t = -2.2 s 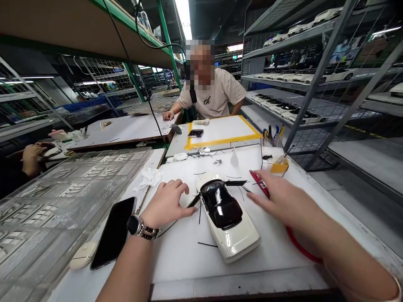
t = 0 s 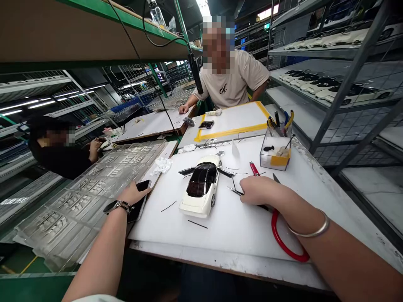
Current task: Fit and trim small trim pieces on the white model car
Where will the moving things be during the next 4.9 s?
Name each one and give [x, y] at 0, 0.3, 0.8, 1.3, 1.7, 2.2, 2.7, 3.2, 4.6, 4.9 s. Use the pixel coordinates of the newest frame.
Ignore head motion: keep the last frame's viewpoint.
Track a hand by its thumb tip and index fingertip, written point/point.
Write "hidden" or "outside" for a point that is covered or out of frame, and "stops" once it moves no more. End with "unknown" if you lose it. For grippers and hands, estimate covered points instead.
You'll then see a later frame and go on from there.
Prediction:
white model car: [201, 186] [201, 186] [201, 186] [201, 186] [206, 181] [199, 193] [195, 191] [195, 192] [198, 191] [199, 191]
black tweezers: [249, 198] [251, 200] [247, 202] [256, 176] [260, 169] [230, 187] [217, 195] [215, 192] [212, 190] [214, 187]
left hand: [152, 187]/[136, 182] [151, 185]/[136, 182] [151, 186]/[137, 181] [187, 177]/[175, 168] [218, 188]/[199, 172] [194, 208]/[197, 176] stops
right hand: [248, 198]/[248, 198] [247, 198]/[245, 196] [241, 201]/[243, 196] [238, 163]/[240, 160] [249, 151]/[244, 143] [217, 195]/[223, 191] [209, 201]/[213, 198] [206, 198]/[211, 196] [209, 192]/[214, 189] [207, 192]/[214, 189]

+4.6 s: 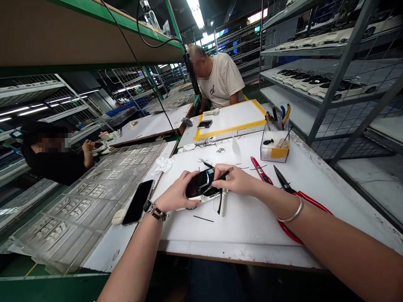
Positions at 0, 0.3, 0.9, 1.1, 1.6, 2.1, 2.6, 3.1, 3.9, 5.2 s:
black tweezers: [218, 181] [220, 179] [225, 175] [226, 172] [238, 150] [217, 149] [219, 148] [220, 148] [214, 170] [215, 174]
tiny silver trim piece: hidden hidden hidden hidden hidden hidden hidden [212, 151] [191, 182] [190, 185]
left hand: [200, 203]/[201, 173] [199, 203]/[201, 172] [199, 198]/[203, 194] [200, 195]/[205, 195] [207, 188]/[210, 191] [204, 193]/[205, 196] [205, 194]/[206, 194] [203, 193]/[205, 195] [188, 182]/[189, 184] [186, 184]/[186, 185]
right hand: [214, 185]/[218, 182] [212, 185]/[218, 182] [217, 182]/[223, 179] [217, 178]/[225, 176] [229, 149]/[239, 151] [212, 152]/[219, 151] [213, 150]/[220, 150] [214, 151]/[220, 150] [214, 164]/[221, 168] [212, 169]/[222, 174]

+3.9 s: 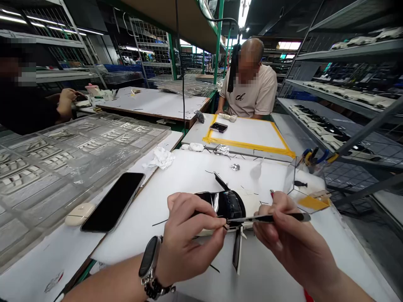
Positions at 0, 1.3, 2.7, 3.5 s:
black tweezers: [269, 218] [268, 224] [276, 210] [306, 209]
tiny silver trim piece: [227, 221] [223, 226] [234, 210] [227, 232]
left hand: [219, 219]/[225, 226] [217, 222]/[222, 228] [226, 228]/[228, 208] [226, 229]/[223, 233]
right hand: [275, 211]/[283, 222] [268, 217]/[276, 228] [279, 208]/[284, 210] [301, 212]/[309, 223]

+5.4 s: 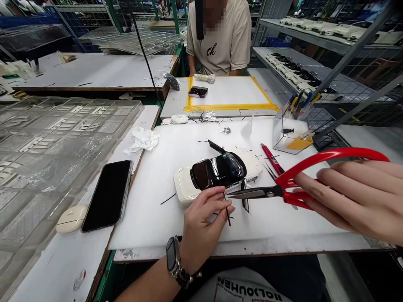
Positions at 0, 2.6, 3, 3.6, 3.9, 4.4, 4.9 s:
red-handled scissors: [299, 186] hidden hidden [355, 179] stops
small translucent glue bottle: [247, 129] [248, 131] [247, 126] [266, 155] [252, 165] [250, 169] [250, 169]
left hand: [229, 206]/[235, 205] [231, 220]/[223, 229] [231, 219]/[225, 229] [220, 210]/[216, 226] stops
right hand: [309, 192]/[294, 179] [247, 129]/[251, 134] [245, 125]/[252, 128] [259, 155]/[267, 157] [243, 171]/[255, 169] [241, 174]/[252, 172] [242, 174]/[256, 173]

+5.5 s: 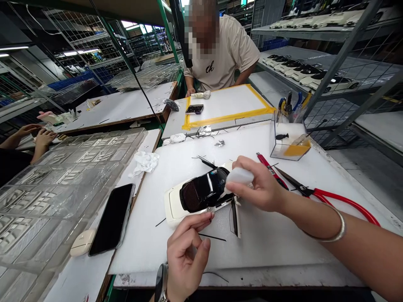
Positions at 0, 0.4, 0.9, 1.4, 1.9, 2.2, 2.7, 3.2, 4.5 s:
white model car: [202, 193] [202, 193] [202, 193] [202, 193] [202, 193] [202, 193] [202, 193] [209, 192] [213, 190]
black tweezers: [290, 233] [290, 233] [290, 233] [311, 216] [241, 201] [240, 201] [243, 200] [249, 193] [250, 205]
small translucent glue bottle: [238, 179] [243, 146] stops
left hand: [204, 236]/[201, 256] [204, 235]/[201, 256] [206, 234]/[202, 255] [210, 237]/[206, 256] [211, 240]/[207, 258] [212, 240]/[209, 257] [210, 239]/[211, 249] [209, 205]/[203, 184] [209, 203]/[204, 184]
right hand: [228, 184]/[242, 182] [242, 149]/[250, 145] [264, 162]/[255, 162] [295, 210]/[294, 217] [238, 192]/[247, 190] [237, 192]/[246, 191] [239, 192]/[247, 189] [238, 195]/[243, 190] [238, 202]/[244, 202]

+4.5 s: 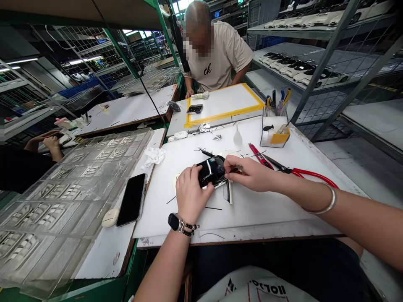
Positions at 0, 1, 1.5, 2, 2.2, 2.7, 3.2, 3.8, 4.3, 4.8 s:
black tweezers: [233, 173] [232, 174] [267, 149] [299, 125] [312, 115] [311, 113] [283, 132] [244, 160] [244, 162] [371, 124]
thin dark rod: [286, 118] [286, 118] [286, 118] [286, 118] [286, 118] [282, 124] [254, 144] [214, 172] [214, 173] [270, 131]
left hand: [208, 182]/[203, 168] [208, 182]/[202, 168] [208, 183]/[203, 168] [203, 178]/[198, 164] [183, 157]/[179, 162] [170, 158]/[166, 169] [166, 158]/[163, 171] [167, 159]/[163, 172] [168, 160]/[165, 173] [231, 202]/[224, 170]
right hand: [228, 176]/[232, 175] [228, 179]/[231, 177] [217, 172]/[217, 171] unknown

